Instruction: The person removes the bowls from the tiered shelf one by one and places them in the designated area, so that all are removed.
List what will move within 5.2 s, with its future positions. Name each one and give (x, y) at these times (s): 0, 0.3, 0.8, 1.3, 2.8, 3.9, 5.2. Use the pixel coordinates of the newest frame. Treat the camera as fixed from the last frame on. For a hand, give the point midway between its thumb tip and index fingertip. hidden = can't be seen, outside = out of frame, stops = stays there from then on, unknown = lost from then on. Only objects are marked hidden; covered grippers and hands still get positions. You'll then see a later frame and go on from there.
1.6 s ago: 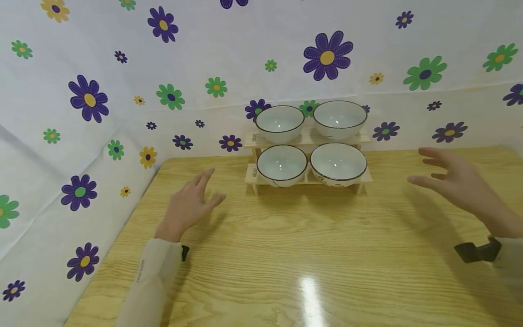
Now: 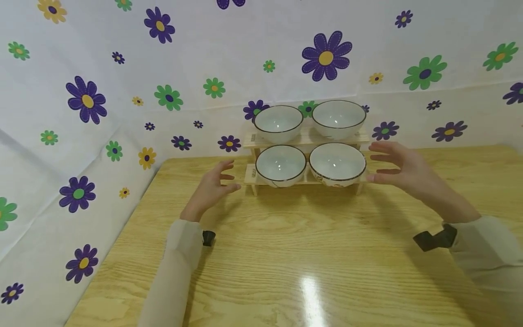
white bowl with dark rim: (337, 164) (337, 164) (337, 164) (337, 164) (337, 165) (348, 165) (341, 184)
left hand: (239, 172) (242, 172) (243, 171) (247, 172) (255, 171) stops
right hand: (366, 160) (362, 161) (357, 158) (351, 161) (340, 163) (352, 162) (348, 183)

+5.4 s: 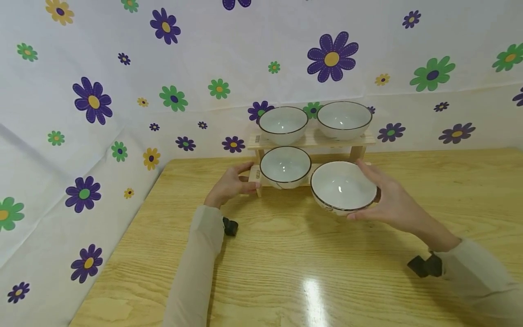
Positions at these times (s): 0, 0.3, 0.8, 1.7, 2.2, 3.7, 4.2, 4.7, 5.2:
white bowl with dark rim: (344, 188) (338, 191) (321, 198) (292, 215) (282, 223) (258, 228) stops
right hand: (351, 187) (345, 190) (329, 198) (302, 212) (292, 218) (295, 215) (309, 197) (311, 181) (301, 172)

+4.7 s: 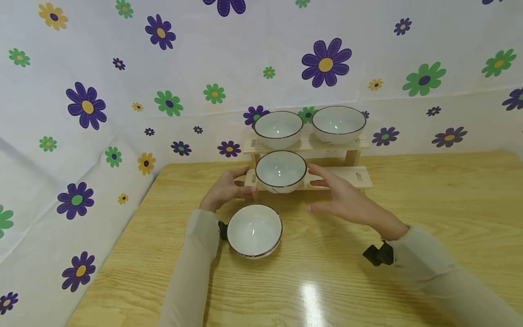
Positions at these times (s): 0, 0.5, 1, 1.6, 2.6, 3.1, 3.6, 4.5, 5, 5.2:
white bowl with dark rim: (281, 172) (281, 172) (279, 172) (278, 172) (291, 176) (298, 181) (303, 186) (306, 202) (308, 209) (309, 210)
right hand: (307, 184) (296, 176) (286, 173) (285, 173) (301, 175) (306, 180) (312, 186) (314, 201) (317, 207) (317, 209)

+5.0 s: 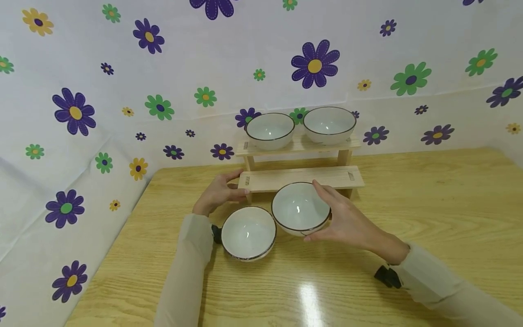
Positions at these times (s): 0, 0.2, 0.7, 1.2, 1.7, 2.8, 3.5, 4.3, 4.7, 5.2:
white bowl with dark rim: (301, 209) (302, 211) (305, 216) (307, 221) (308, 227) (307, 234) stops
right hand: (309, 207) (310, 209) (312, 214) (314, 218) (315, 223) (329, 214) (349, 163) (349, 142) (343, 135) (338, 131)

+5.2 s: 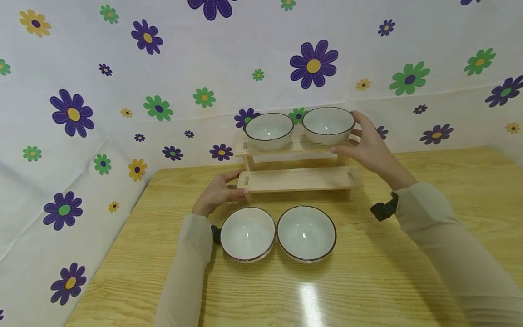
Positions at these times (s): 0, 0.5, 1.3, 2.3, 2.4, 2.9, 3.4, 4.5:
white bowl with dark rim: (328, 125) (328, 125) (327, 125) (326, 125) (326, 125) (335, 126) (344, 132) (352, 150)
right hand: (337, 131) (333, 129) (330, 125) (330, 126) (331, 126) (341, 126) (348, 133) (358, 150)

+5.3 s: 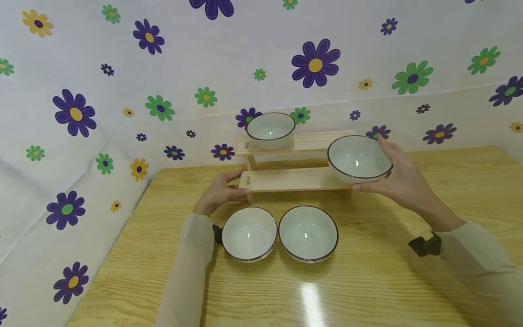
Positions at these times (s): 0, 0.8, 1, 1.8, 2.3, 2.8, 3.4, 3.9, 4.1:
white bowl with dark rim: (360, 160) (363, 170) (364, 175) (370, 189) (374, 198) (376, 210) (375, 221) (373, 228) (374, 232)
right hand: (365, 161) (367, 171) (369, 176) (376, 190) (381, 200) (382, 210) (380, 218) (380, 225) (380, 226)

